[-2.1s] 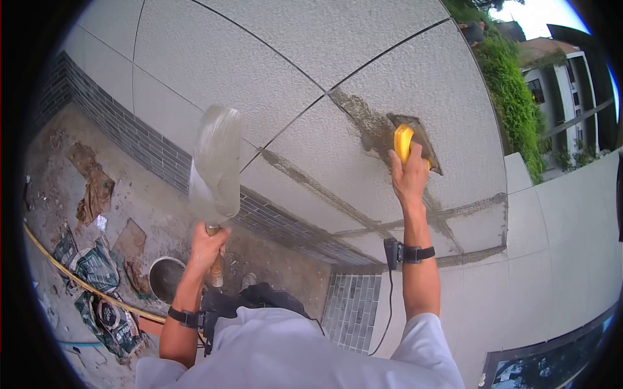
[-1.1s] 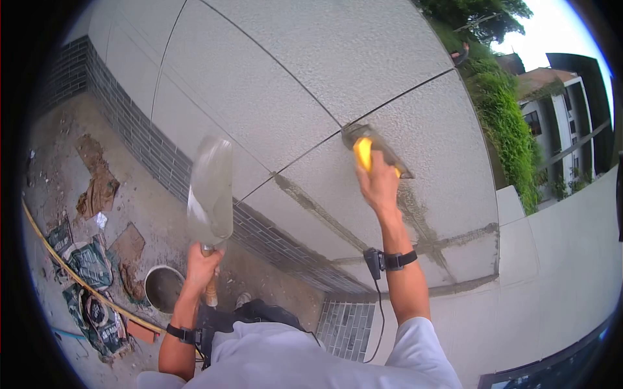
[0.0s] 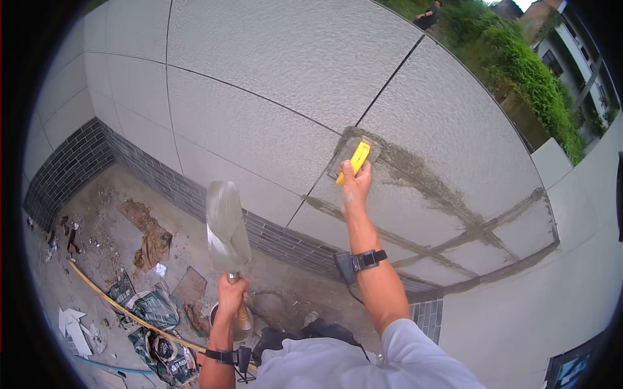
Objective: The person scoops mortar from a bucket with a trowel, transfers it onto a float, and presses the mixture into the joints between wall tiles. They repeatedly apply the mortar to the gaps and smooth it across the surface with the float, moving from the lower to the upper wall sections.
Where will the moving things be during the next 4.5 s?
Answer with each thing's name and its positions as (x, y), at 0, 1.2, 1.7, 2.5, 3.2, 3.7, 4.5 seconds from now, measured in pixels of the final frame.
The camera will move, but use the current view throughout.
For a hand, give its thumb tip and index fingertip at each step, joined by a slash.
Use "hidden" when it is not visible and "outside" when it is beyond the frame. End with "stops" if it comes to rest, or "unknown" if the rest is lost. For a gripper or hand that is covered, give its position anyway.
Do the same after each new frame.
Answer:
metal trowel with wooden handle: (228, 238) (324, 263) (358, 275) (389, 274) (385, 257) (366, 252) (374, 250)
grout float with yellow handle: (354, 159) (383, 245) (401, 283) (389, 310) (354, 320) (277, 299) (273, 299)
left hand: (247, 278)/(240, 277) (326, 310)/(319, 308) (355, 321)/(348, 325) (381, 325)/(380, 334) (384, 305)/(377, 304) (364, 308)/(355, 309) (375, 306)/(367, 303)
right hand: (346, 160)/(353, 158) (403, 237)/(380, 235) (408, 279)/(393, 279) (387, 306)/(383, 306) (351, 310)/(339, 300) (317, 312)/(313, 309) (318, 309)/(309, 307)

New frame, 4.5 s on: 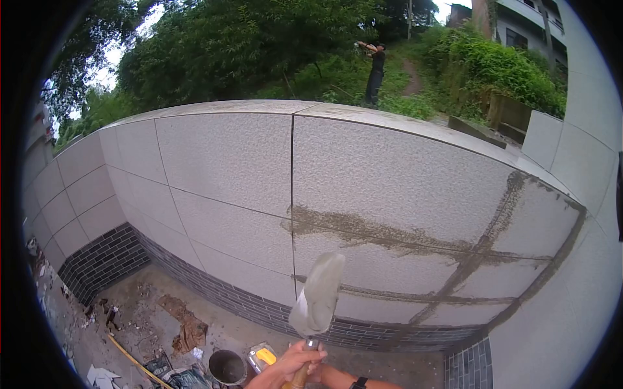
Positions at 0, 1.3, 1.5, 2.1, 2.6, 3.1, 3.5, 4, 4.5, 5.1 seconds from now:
metal trowel with wooden handle: (316, 304) (314, 303) (315, 304) (312, 306) (313, 305) (306, 308) (265, 302) (248, 276) (213, 246) (231, 287)
grout float with yellow handle: (264, 358) (267, 356) (268, 356) (266, 357) (267, 357) (279, 348) (337, 343) (311, 291) (215, 290) (231, 294)
left hand: (325, 354)/(320, 352) (323, 352)/(318, 353) (323, 352)/(317, 354) (322, 353)/(316, 354) (322, 354)/(316, 353) (315, 352)/(311, 352) (280, 347)/(274, 347) (262, 320)/(257, 318) (208, 290)/(208, 283) (200, 288)/(196, 280)
right hand: (307, 368)/(301, 367) (298, 378)/(291, 368) (303, 378)/(296, 367) (280, 371)/(273, 360) (283, 364)/(277, 356) (300, 362)/(294, 357) (332, 342)/(335, 326) (315, 303)/(319, 299) (216, 313)/(205, 287) (225, 301)/(224, 281)

